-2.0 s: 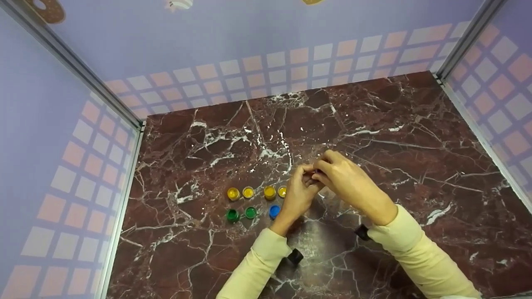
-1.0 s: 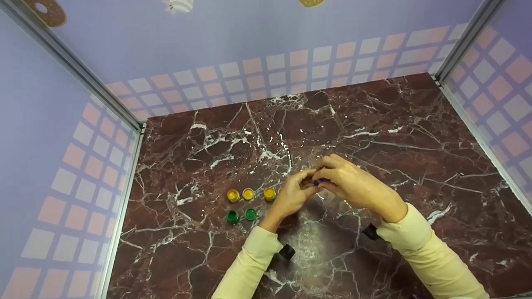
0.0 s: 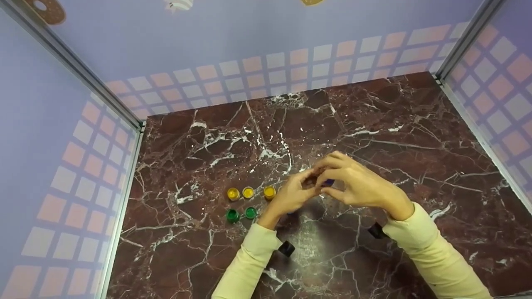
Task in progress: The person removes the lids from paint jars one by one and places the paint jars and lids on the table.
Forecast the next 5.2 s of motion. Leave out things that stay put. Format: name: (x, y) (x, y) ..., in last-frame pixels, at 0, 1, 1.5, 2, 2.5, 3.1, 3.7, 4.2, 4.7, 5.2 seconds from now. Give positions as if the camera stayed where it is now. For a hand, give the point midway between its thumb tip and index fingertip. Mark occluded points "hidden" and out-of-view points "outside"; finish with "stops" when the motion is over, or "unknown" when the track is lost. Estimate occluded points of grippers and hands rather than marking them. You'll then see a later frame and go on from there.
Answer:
purple jar lid: (329, 182) (332, 173) (336, 170) (332, 170) (331, 169) (330, 171) (329, 173) (329, 178) (331, 183) (330, 187)
right hand: (318, 186) (328, 156) (327, 159) (324, 166) (321, 164) (319, 166) (318, 169) (320, 175) (322, 182) (324, 185)

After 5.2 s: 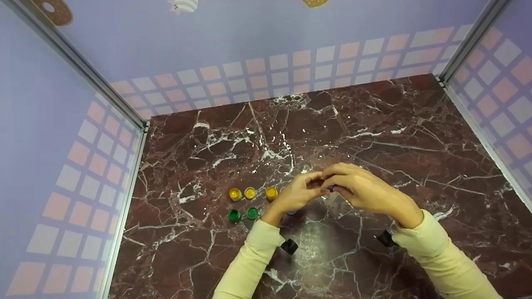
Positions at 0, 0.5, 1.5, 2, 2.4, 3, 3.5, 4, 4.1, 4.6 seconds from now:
purple paint jar: (327, 186) (327, 186) (324, 174) (325, 173) (326, 173) (325, 174) (325, 176) stops
purple jar lid: (332, 188) (331, 185) (326, 170) (330, 167) (329, 169) (327, 170) (328, 172) (328, 175) stops
left hand: (327, 181) (326, 179) (322, 171) (323, 172) (321, 173) (320, 173) (323, 175) stops
right hand: (326, 186) (326, 182) (332, 152) (322, 155) (320, 160) (318, 164) (318, 169) (318, 172) stops

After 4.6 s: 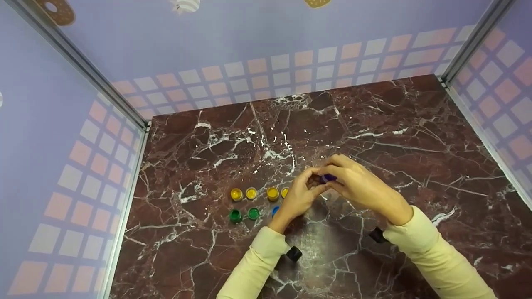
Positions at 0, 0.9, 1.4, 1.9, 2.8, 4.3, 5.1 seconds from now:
purple paint jar: (324, 179) (328, 188) (331, 192) (329, 189) (328, 179) hidden (334, 180)
purple jar lid: (330, 178) (332, 187) (335, 189) (331, 186) (331, 176) (336, 173) (341, 177)
right hand: (319, 176) (328, 185) (325, 192) (333, 174) (336, 162) (328, 168) (328, 175)

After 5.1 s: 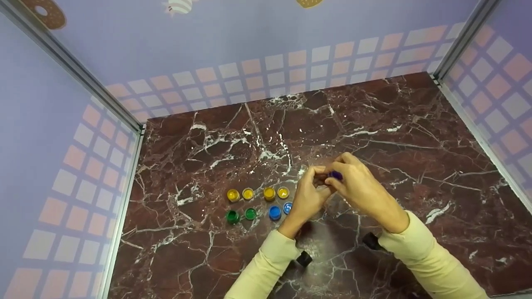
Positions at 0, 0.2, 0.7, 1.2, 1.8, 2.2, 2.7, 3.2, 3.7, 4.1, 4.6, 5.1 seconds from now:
purple paint jar: (329, 179) (329, 179) (328, 178) (328, 176) (326, 169) (326, 168) (326, 167) (324, 166) (321, 172) (320, 179) (318, 183) (318, 185)
purple jar lid: (336, 175) (336, 175) (336, 175) (337, 172) (335, 166) (340, 163) (342, 163) (347, 162) (345, 169) (343, 175) (337, 183) (334, 187)
left hand: (331, 176) (330, 176) (330, 175) (328, 174) (324, 167) (323, 166) (323, 165) (322, 165) (319, 170) (320, 176) (318, 180) (317, 182)
right hand: (323, 174) (323, 175) (327, 174) (329, 172) (330, 165) (334, 162) (338, 161) (342, 160) (341, 166) (337, 173) (333, 181) (330, 183)

